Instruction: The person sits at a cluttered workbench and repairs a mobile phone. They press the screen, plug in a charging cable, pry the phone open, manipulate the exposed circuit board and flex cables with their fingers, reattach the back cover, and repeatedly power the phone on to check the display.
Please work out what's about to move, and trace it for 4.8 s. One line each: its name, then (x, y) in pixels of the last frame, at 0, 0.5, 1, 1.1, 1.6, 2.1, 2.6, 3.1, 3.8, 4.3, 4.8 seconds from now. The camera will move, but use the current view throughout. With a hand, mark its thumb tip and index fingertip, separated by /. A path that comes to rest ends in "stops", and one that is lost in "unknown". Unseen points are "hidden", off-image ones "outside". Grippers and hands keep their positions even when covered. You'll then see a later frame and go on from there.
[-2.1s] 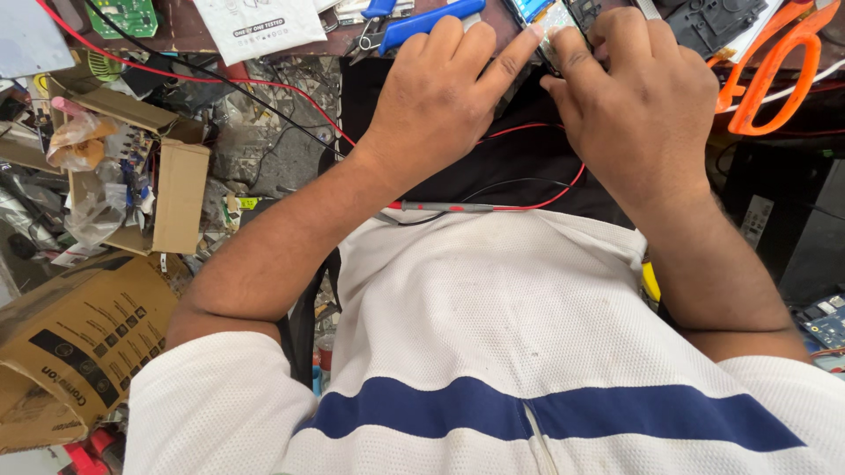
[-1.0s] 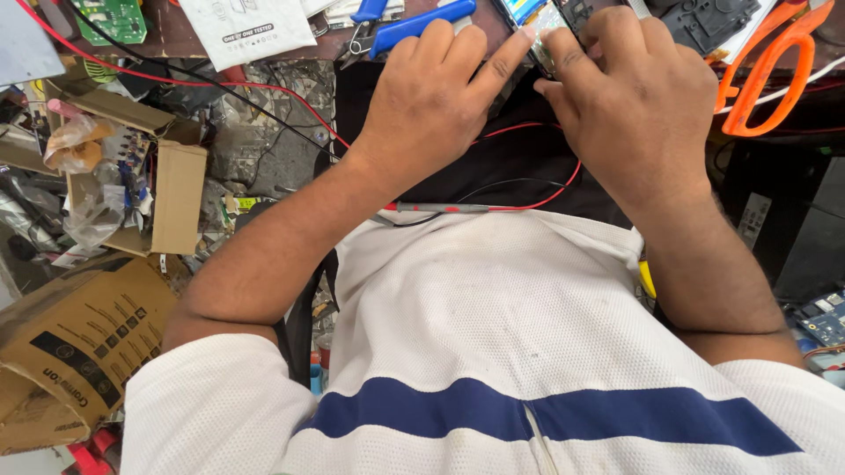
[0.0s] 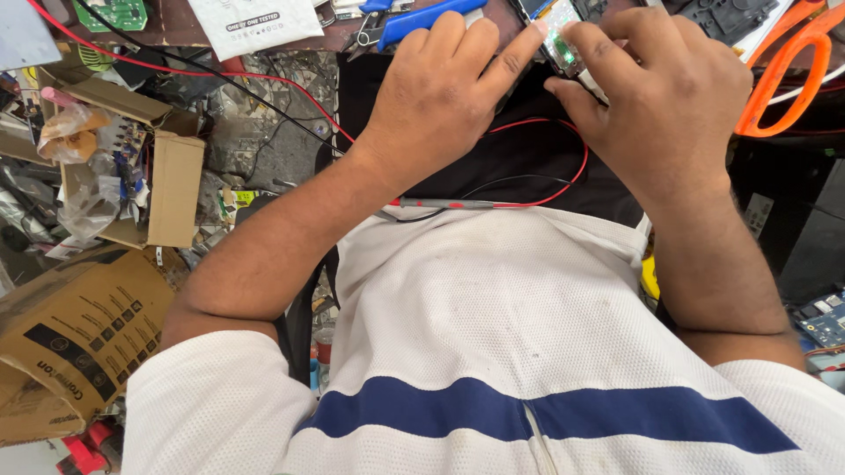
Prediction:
right hand: (561, 85)/(581, 45) (560, 86)/(570, 33) (548, 75)/(561, 35) (547, 78)/(559, 35) (554, 88)/(566, 38) (553, 84)/(572, 53) (556, 80)/(577, 60) stops

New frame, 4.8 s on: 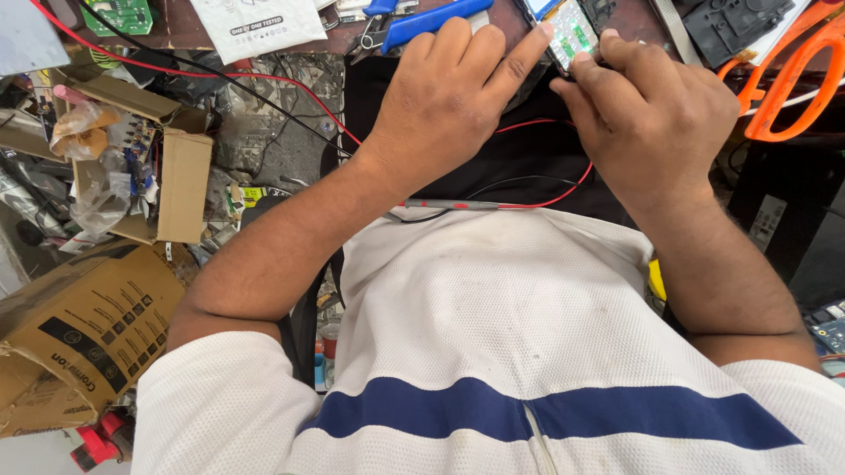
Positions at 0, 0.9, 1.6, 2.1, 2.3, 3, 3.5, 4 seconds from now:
opened keypad mobile phone: (561, 18) (562, 20) (544, 30) (555, 22) (567, 14) (609, 7) (621, 17) (625, 17)
white charging cable: hidden (600, 86) (592, 91) (598, 95) (602, 95) (612, 105) stops
left hand: (496, 62)/(538, 20) (496, 64)/(539, 21) (542, 76)/(545, 76) (580, 64)/(579, 69) (589, 59)/(580, 53) (611, 54)/(615, 13) (615, 67)/(619, 33) (624, 66)/(620, 33)
right hand: (561, 84)/(586, 68) (563, 79)/(600, 57) (566, 84)/(587, 70) (573, 82)/(618, 78) (569, 62)/(625, 55) (648, 35)/(636, 33) (630, 30)/(610, 48) (628, 33)/(602, 44)

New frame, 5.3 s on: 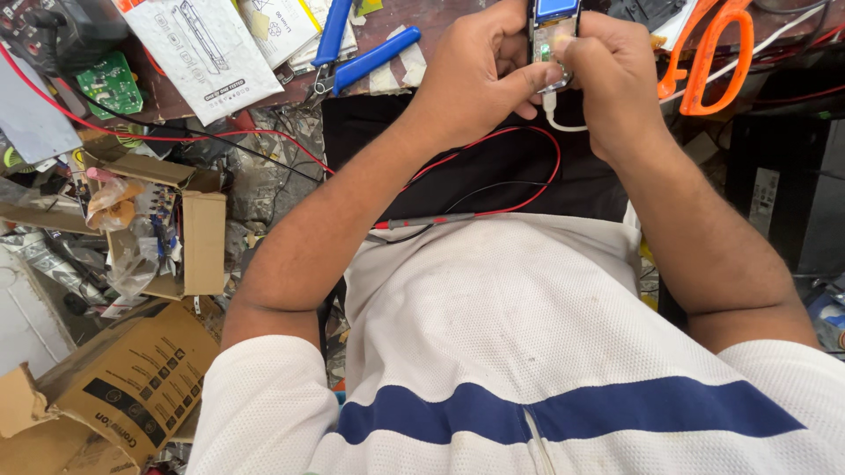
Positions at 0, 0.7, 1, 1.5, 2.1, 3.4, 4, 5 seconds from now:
white charging cable: (549, 106) (549, 106) (549, 106) (549, 106) (549, 106) (549, 106) (549, 106) (560, 79)
left hand: (556, 69)/(559, 38) (558, 70)/(556, 50) (558, 68)/(556, 53) (555, 71)/(558, 48) (562, 70)/(552, 53) (563, 68)/(553, 49) (558, 64)/(542, 41) (550, 43)/(544, 38)
right hand: (565, 41)/(547, 57) (561, 47)/(552, 73) (563, 46)/(554, 76) (562, 47)/(551, 76) (562, 36)/(554, 73) (562, 39)/(554, 65) (560, 36)/(552, 72) (561, 94)/(570, 86)

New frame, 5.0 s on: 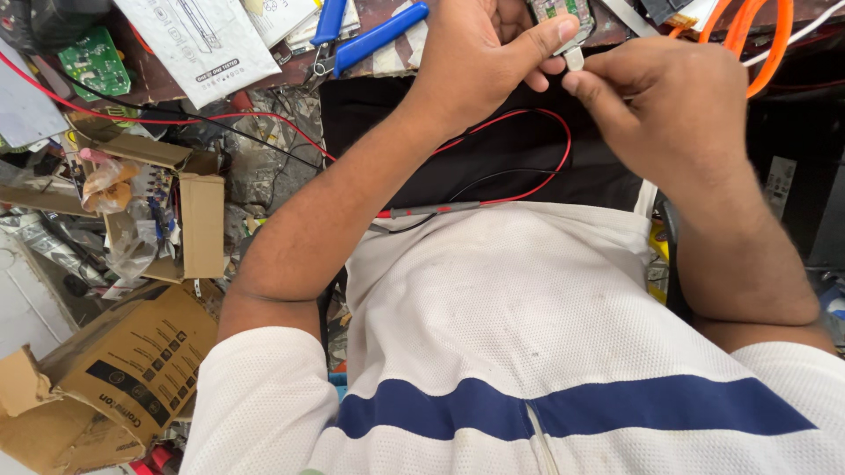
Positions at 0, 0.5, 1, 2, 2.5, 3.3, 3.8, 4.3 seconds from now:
white charging cable: (576, 62) (572, 65) (573, 87) stops
left hand: (566, 22)/(559, 16) (565, 27)/(556, 12) (574, 50)/(560, 17) stops
right hand: (576, 78)/(585, 70) (567, 79)/(575, 64) (596, 24)/(576, 51) (597, 26)/(596, 63) (596, 20)/(603, 65) (596, 28)/(603, 71) (598, 24)/(585, 54) (600, 28)/(586, 60)

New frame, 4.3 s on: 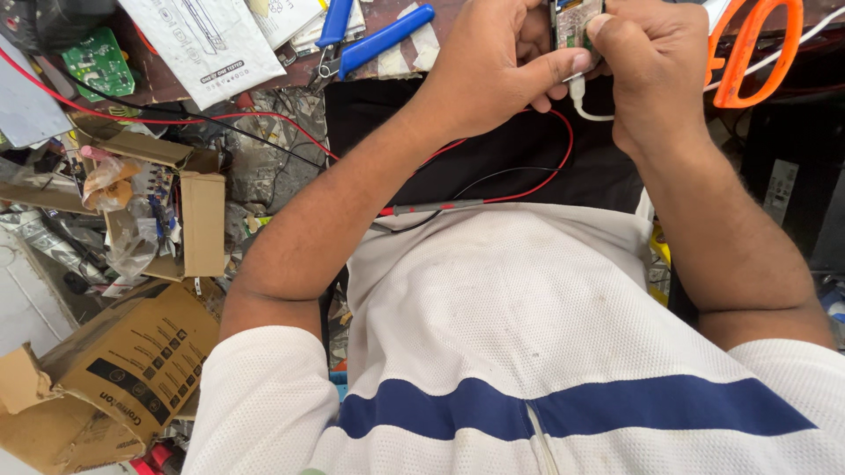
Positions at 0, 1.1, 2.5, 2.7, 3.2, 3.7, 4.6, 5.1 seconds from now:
opened keypad mobile phone: (576, 18) (579, 16) (578, 17) (578, 18) (572, 4) outside outside (538, 1)
white charging cable: (577, 92) (577, 92) (577, 92) (577, 92) (577, 92) (599, 45) (585, 60) (586, 40)
left hand: (584, 57)/(576, 26) (587, 52)/(574, 22) (559, 46)/(575, 22) (564, 47)/(576, 26) (579, 21)/(578, 13) (555, 2)/outside outside/(515, 12) (536, 1)/outside
right hand: (605, 31)/(590, 63) (608, 27)/(599, 68) (603, 21)/(579, 42) (605, 24)/(583, 43) (601, 10)/(571, 28) (586, 48)/(601, 28) (555, 57)/(575, 19) (598, 43)/(594, 23)

